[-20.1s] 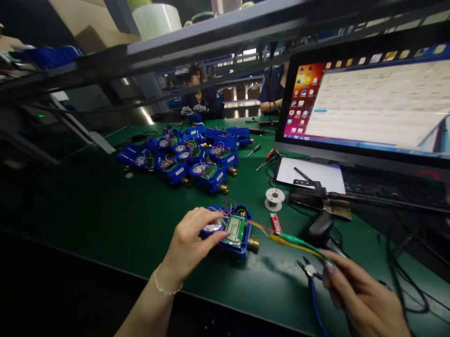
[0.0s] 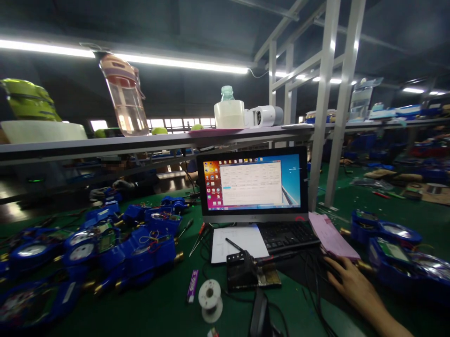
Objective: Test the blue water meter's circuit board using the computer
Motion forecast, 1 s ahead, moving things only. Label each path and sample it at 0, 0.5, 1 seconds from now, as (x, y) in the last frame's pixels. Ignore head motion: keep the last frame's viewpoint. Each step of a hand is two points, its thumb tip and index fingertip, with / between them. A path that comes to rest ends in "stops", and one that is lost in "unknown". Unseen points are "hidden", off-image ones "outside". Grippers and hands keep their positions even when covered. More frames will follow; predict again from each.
black barcode scanner: (260, 315) (260, 315) outside
right hand: (329, 271)/(324, 259) (294, 308)/(292, 292) outside

